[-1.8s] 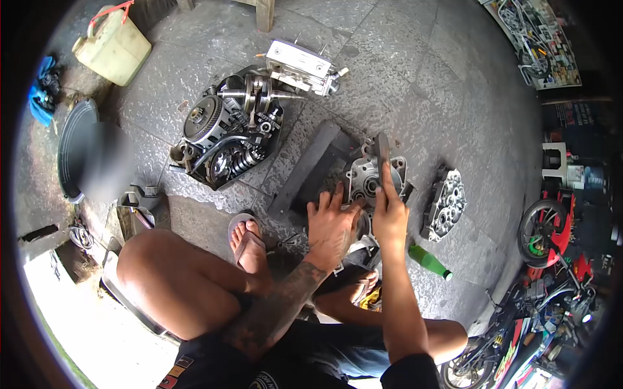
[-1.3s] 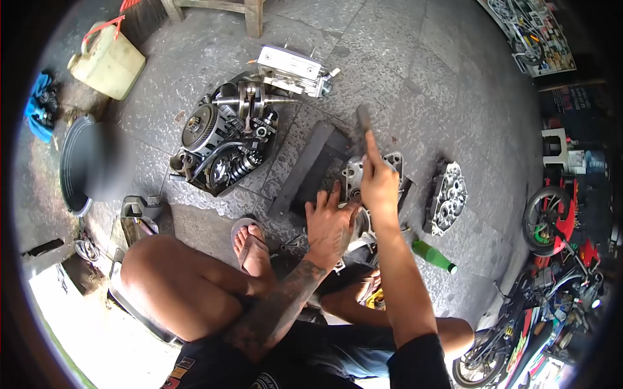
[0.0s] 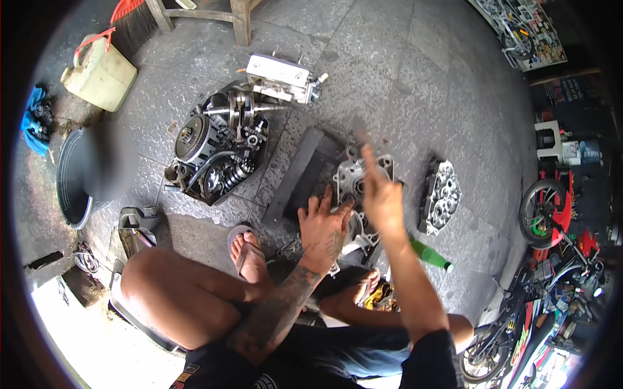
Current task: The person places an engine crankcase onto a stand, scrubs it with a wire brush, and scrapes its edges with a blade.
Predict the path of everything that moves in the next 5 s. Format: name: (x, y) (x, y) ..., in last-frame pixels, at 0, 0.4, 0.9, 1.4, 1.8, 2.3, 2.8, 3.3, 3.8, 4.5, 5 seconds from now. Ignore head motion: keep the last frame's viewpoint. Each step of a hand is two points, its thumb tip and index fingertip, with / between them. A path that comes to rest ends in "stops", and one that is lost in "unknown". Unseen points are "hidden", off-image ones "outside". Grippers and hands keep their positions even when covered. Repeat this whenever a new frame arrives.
flat metal file: (365, 148) (374, 138) (382, 140) (376, 136) (361, 150) (369, 133) (383, 204) (379, 194) (361, 169) (337, 195) (353, 259)
left hand: (348, 216)/(349, 204) (349, 212)/(350, 200) (351, 212)/(352, 199) (350, 215)/(348, 204) (350, 214)/(351, 201) (350, 213)/(351, 200) (328, 192)/(315, 173) (320, 191)/(314, 188) (318, 194)/(316, 197) (303, 198)/(311, 199) (298, 195)/(306, 194)
right hand: (362, 181)/(362, 153) (363, 178)/(363, 151) (377, 175)/(377, 150) (370, 174)/(369, 153) (368, 177)/(367, 153) (377, 176)/(378, 152) (377, 237)/(380, 213) (377, 230)/(379, 205) (366, 210)/(366, 185) (340, 233)/(340, 207) (355, 297)/(354, 274)

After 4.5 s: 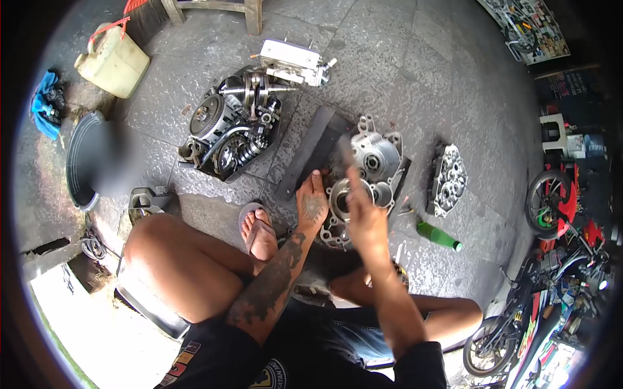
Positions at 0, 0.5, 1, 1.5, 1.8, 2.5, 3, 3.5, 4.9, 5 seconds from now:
flat metal file: (349, 162) (365, 226) (338, 181) (333, 181) (337, 195) (345, 216) (362, 243) (368, 203) (399, 203) (380, 197)
right hand: (352, 200)/(352, 174) (367, 267)/(367, 241) (347, 220)/(342, 193) (344, 220)/(339, 193) (345, 245)/(344, 220) (350, 255)/(348, 231) (367, 276)/(368, 255) (365, 248)/(365, 221) (385, 244)/(388, 222) (377, 230)/(379, 209)

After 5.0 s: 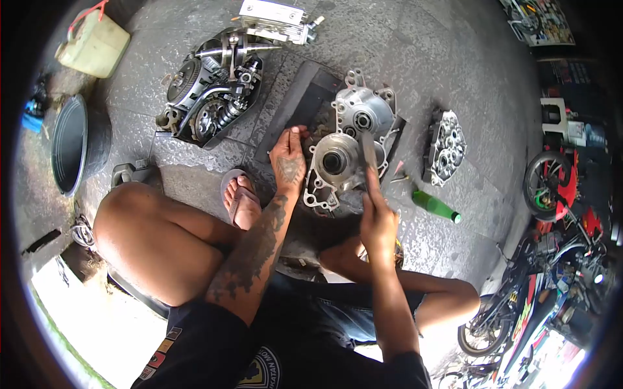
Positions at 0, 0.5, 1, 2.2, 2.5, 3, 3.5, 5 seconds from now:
flat metal file: (370, 158) (374, 116) (409, 146) (385, 170) (386, 149) (397, 137) (406, 83) (412, 225)
left hand: (294, 126)/(304, 129) (295, 126)/(303, 130) (295, 126)/(303, 131) (294, 125)/(305, 131) (295, 125)/(304, 132) (294, 126)/(304, 133) (296, 125)/(307, 135) (368, 149)/(367, 137)
right hand: (368, 195)/(369, 171) (379, 161)/(381, 136) (401, 186)/(405, 158) (379, 202)/(387, 175) (391, 177)/(394, 152) (408, 164)/(409, 140) (410, 112)/(413, 94) (413, 248)/(423, 228)

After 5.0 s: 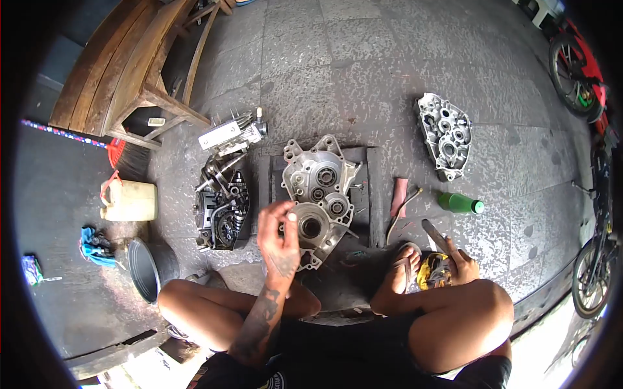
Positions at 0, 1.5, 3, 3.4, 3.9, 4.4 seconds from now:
left hand: (294, 216)/(293, 206) (390, 271)/(393, 261) (289, 195)/(283, 191) stops
right hand: (450, 261)/(449, 236) (428, 245)/(432, 240) (294, 148)/(290, 145) (297, 149)/(292, 147) (295, 154)/(291, 152) (296, 155)/(294, 153)

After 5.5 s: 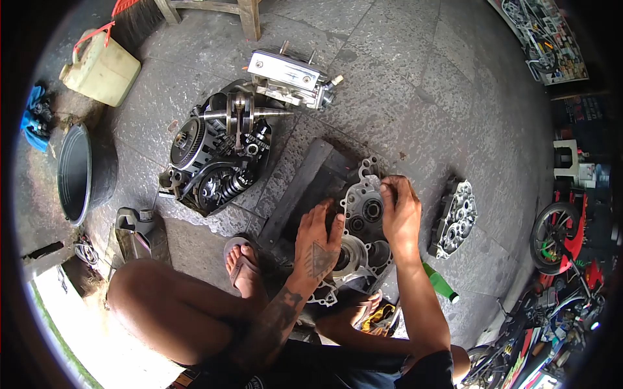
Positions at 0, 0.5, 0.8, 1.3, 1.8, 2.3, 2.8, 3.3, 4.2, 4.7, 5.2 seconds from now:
small scraper blade: (385, 182) (372, 185) (369, 185) (374, 185) (364, 187) (389, 175) (390, 172) (384, 172) (382, 170) (410, 165) (410, 213)
left hand: (341, 217)/(330, 201) (342, 213)/(330, 201) (343, 214)/(330, 201) (342, 214)/(330, 201) (337, 213)/(330, 200) (329, 217)/(330, 200) stops
right hand: (385, 185)/(388, 181) (374, 188)/(378, 188) (373, 189)/(376, 188) (372, 190)/(376, 191) (363, 193)/(365, 193) (391, 180)/(395, 182) (391, 169)/(396, 165) (385, 171)/(390, 168) (384, 169)/(388, 167) (413, 174)/(411, 167) (415, 217)/(419, 217)

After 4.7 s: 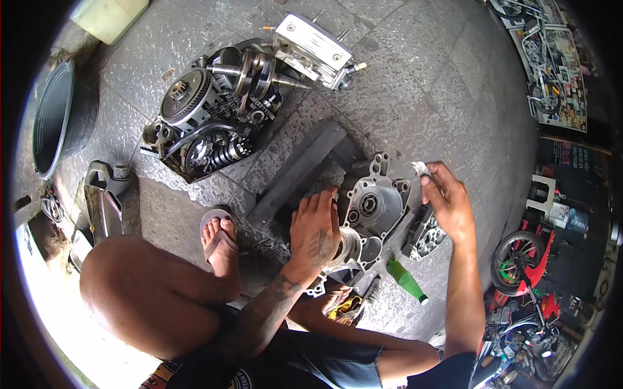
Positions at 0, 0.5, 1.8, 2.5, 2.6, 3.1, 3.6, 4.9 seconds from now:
small scraper blade: (422, 171) (406, 215) (407, 213) (408, 211) (408, 210) (409, 210) (409, 212) (408, 206)
right hand: (424, 181)/(423, 173) (410, 220)/(413, 220) (412, 217)/(413, 223) (413, 212)/(417, 211) (413, 211)/(418, 211) (401, 214)/(411, 208) (407, 213)/(417, 217) (405, 212)/(417, 206)

